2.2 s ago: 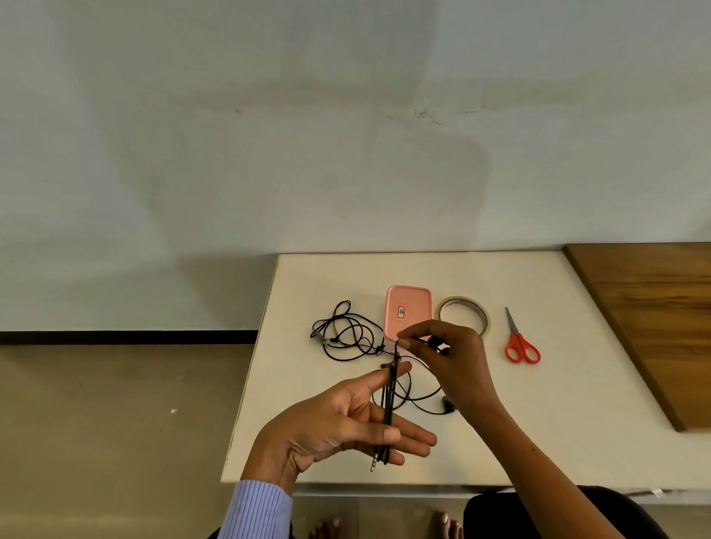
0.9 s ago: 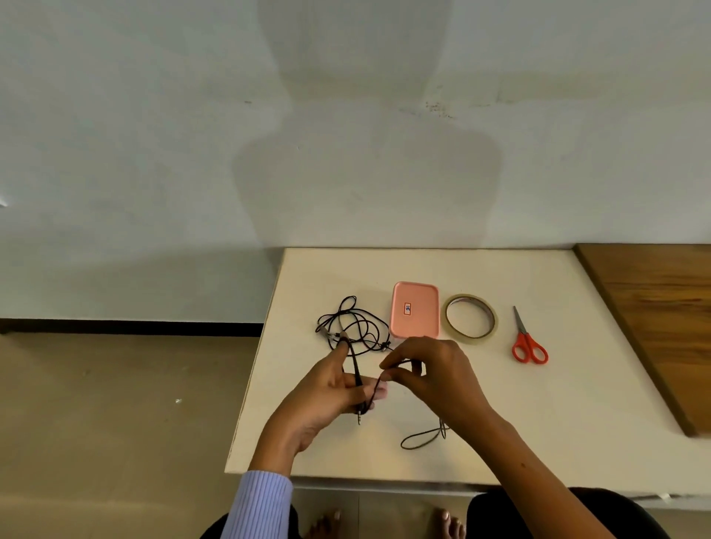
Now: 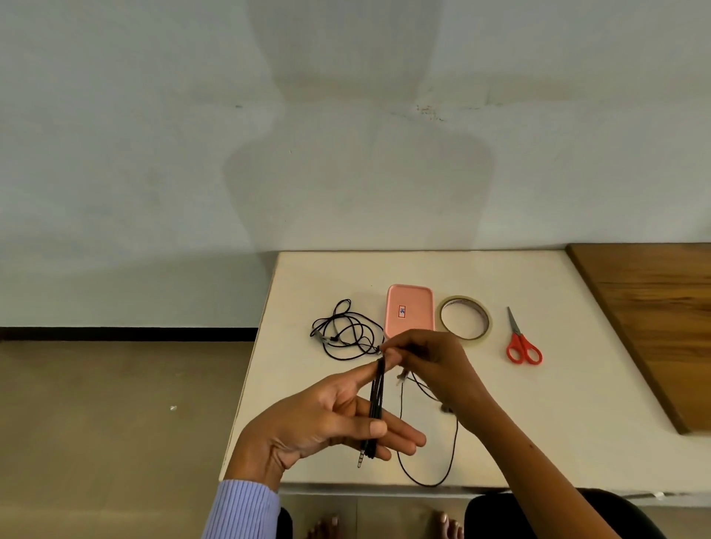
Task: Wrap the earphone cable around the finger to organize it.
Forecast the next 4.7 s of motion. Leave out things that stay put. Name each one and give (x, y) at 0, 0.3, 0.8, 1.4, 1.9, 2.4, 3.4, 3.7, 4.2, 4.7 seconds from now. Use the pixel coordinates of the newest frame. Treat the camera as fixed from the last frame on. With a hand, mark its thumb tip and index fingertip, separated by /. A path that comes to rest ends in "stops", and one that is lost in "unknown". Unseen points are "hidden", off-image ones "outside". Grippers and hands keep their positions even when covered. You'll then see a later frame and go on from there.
black wired earphones: (375, 408) (366, 367) (339, 352) (323, 347) (324, 348) (357, 378) (380, 414) (372, 375) (340, 362) (369, 393)
left hand: (387, 427)/(406, 356) (381, 378)/(361, 321) (357, 358)/(345, 314) (340, 351)/(331, 322) (340, 345)/(306, 312) (373, 392)/(345, 334) (393, 435)/(410, 369) (392, 394)/(388, 329) (368, 367)/(325, 321) (387, 411)/(385, 355)
right hand: (390, 351)/(380, 349) (381, 377)/(361, 367) (382, 366)/(367, 361) (378, 374)/(380, 375) (372, 381)/(355, 378) (376, 398)/(373, 395) (403, 339)/(391, 337) (384, 366)/(371, 364) (365, 379)/(360, 378) (376, 390)/(374, 362)

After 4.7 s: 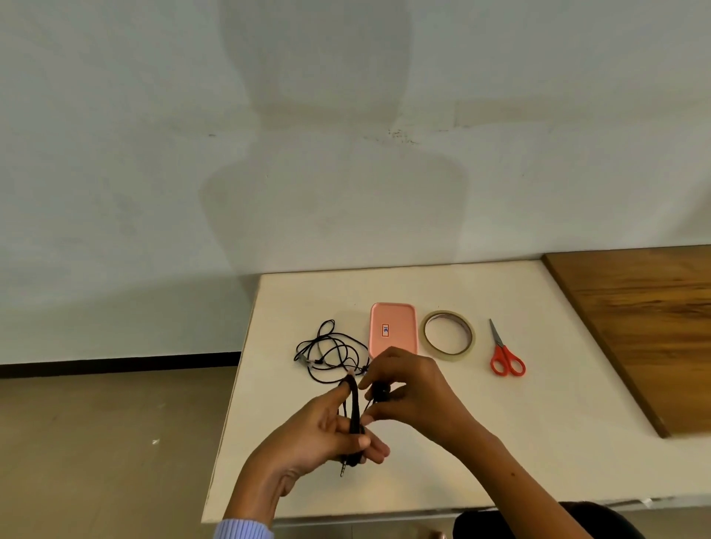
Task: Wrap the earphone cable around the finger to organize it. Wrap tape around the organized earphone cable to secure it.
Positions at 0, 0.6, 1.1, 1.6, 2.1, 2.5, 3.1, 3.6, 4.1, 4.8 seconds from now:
black wired earphones: (354, 419) (356, 402) (354, 398) (357, 390) (348, 388) (356, 383) (360, 362) (380, 363) (394, 370) (382, 380)
roll of clear tape: (447, 335) (447, 335) (447, 335) (447, 335) (447, 335) (447, 335) (447, 335) (447, 335) (447, 335) (451, 375)
left hand: (372, 437)/(369, 377) (374, 409)/(388, 402) (354, 399)/(363, 386) (353, 396)/(359, 383) (357, 394)/(367, 383) (361, 387)/(377, 385) (363, 359)/(379, 354) (380, 367)/(389, 364) (392, 367)/(408, 367) (381, 376)/(397, 380)
right hand: (360, 415)/(358, 386) (365, 356)/(342, 410) (367, 394)/(355, 391) (371, 378)/(371, 369) (347, 386)/(339, 372) (359, 385)/(346, 381) (367, 372)/(357, 358) (383, 374)/(371, 363) (425, 362)/(420, 364) (457, 386)/(450, 381)

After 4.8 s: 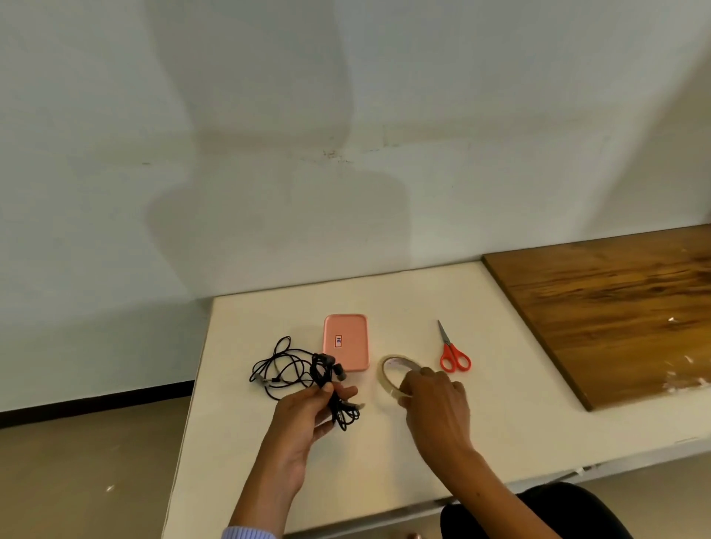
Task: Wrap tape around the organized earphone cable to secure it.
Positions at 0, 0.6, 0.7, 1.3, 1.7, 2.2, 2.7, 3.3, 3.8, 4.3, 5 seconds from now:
black wired earphones: (333, 390) (309, 369) (305, 369) (284, 362) (281, 359) (274, 363) (294, 380) (307, 380) (313, 388) (315, 390) (308, 387)
roll of clear tape: (401, 378) (342, 384) (341, 384) (333, 367) (330, 361) (323, 373) (343, 405) (349, 412) (356, 426) (360, 431) (352, 426)
left hand: (332, 387)/(347, 388) (309, 368)/(324, 364) (310, 364)/(321, 365) (289, 368)/(299, 352) (288, 364)/(297, 348) (282, 367)/(293, 352) (306, 377)/(313, 383) (320, 381)/(329, 385) (326, 387)/(332, 397) (328, 386)/(336, 397) (322, 384)/(329, 395)
right hand: (406, 387)/(400, 383) (356, 400)/(371, 373) (352, 403)/(361, 380) (368, 393)/(365, 368) (359, 390)/(360, 365) (346, 395)/(337, 373) (345, 375)/(331, 353) (347, 378)/(343, 362) (355, 388)/(354, 378) (356, 394)/(362, 383) (350, 395)/(369, 380)

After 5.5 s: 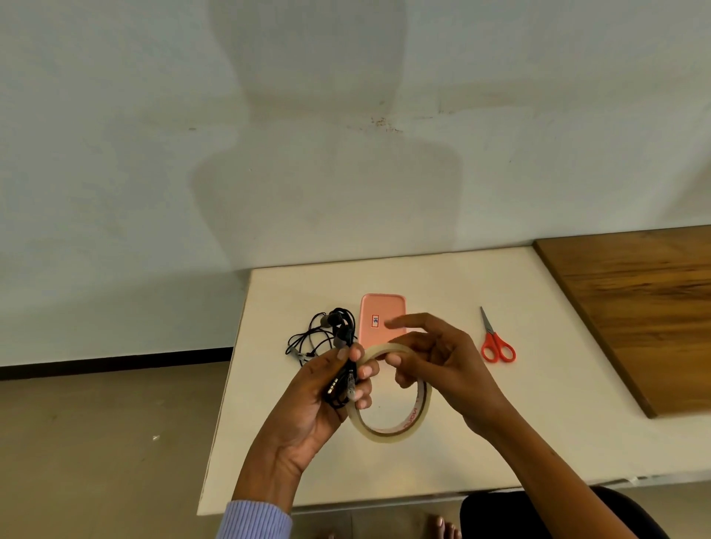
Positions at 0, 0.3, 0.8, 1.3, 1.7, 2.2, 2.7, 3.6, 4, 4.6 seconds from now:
black wired earphones: (341, 357) (345, 355) (342, 358) (338, 350) (339, 355) (339, 361) (332, 357) (325, 357) (337, 353) (335, 350)
roll of clear tape: (389, 392) (393, 390) (387, 388) (374, 375) (367, 369) (367, 379) (353, 380) (353, 378) (368, 375) (371, 369)
left hand: (357, 357)/(362, 362) (362, 354)/(366, 360) (362, 357)/(369, 365) (345, 341)/(358, 349) (340, 349)/(357, 349) (340, 356)/(354, 353) (331, 353)/(346, 351) (328, 354)/(340, 352) (338, 348)/(353, 344) (341, 346)/(355, 345)
right hand: (391, 357)/(386, 337) (389, 356)/(381, 341) (398, 359)/(389, 339) (369, 371)/(363, 338) (367, 381)/(358, 364) (357, 391)/(355, 365) (361, 379)/(359, 372) (364, 391)/(355, 367) (367, 361)/(363, 371) (385, 364)/(364, 389)

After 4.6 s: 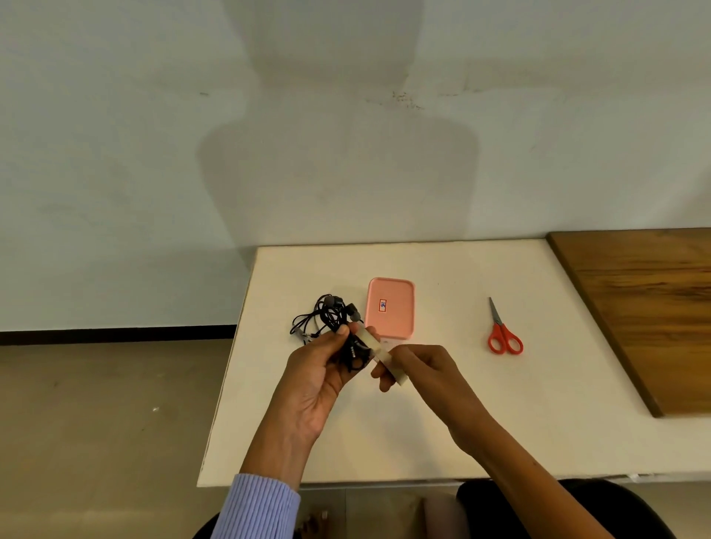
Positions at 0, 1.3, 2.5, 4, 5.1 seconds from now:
black wired earphones: (343, 331) (346, 337) (343, 334) (355, 341) (354, 345)
roll of clear tape: (379, 352) (376, 359) (375, 352) (374, 370) (373, 377)
left hand: (349, 328)/(364, 328) (349, 332)/(364, 330) (345, 329)/(359, 324) (358, 336)/(380, 341) (355, 342)/(369, 339)
right hand: (393, 348)/(371, 373) (389, 351)/(366, 365) (395, 357)/(371, 360) (401, 344)/(384, 329) (377, 375)/(376, 352)

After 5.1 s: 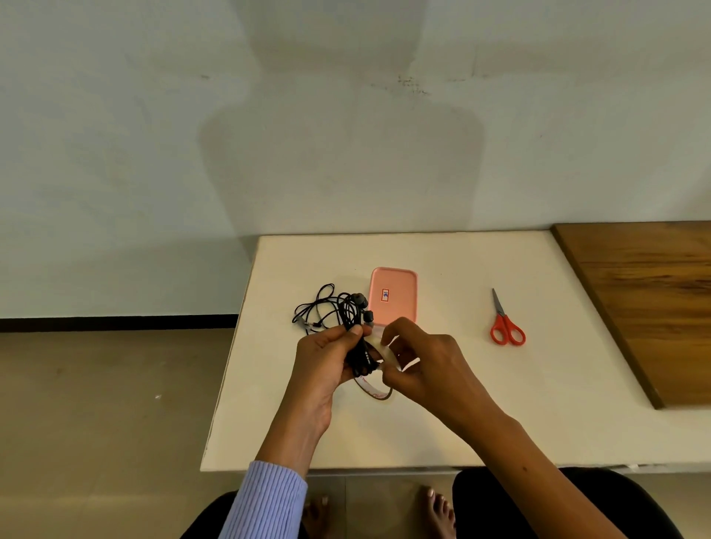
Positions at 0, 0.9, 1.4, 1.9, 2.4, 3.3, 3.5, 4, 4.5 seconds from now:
black wired earphones: (357, 333) (367, 337) (348, 334) (346, 334) (353, 336) (352, 331) (354, 334) (353, 335) (341, 347)
roll of clear tape: (375, 366) (371, 368) (359, 369) (360, 372) (362, 375) (364, 374) (365, 376) (367, 375) (393, 360)
left hand: (358, 331)/(372, 327) (368, 332)/(383, 331) (346, 332)/(356, 326) (347, 331)/(358, 327) (352, 332)/(363, 328) (351, 328)/(361, 323) (354, 331)/(364, 325) (355, 332)/(363, 327) (343, 340)/(356, 347)
right hand: (380, 364)/(379, 340) (387, 358)/(389, 357) (374, 367)/(378, 351) (373, 360)/(373, 352) (373, 362)/(377, 345) (378, 363)/(376, 335) (385, 369)/(374, 348) (390, 362)/(387, 359) (408, 343)/(405, 343)

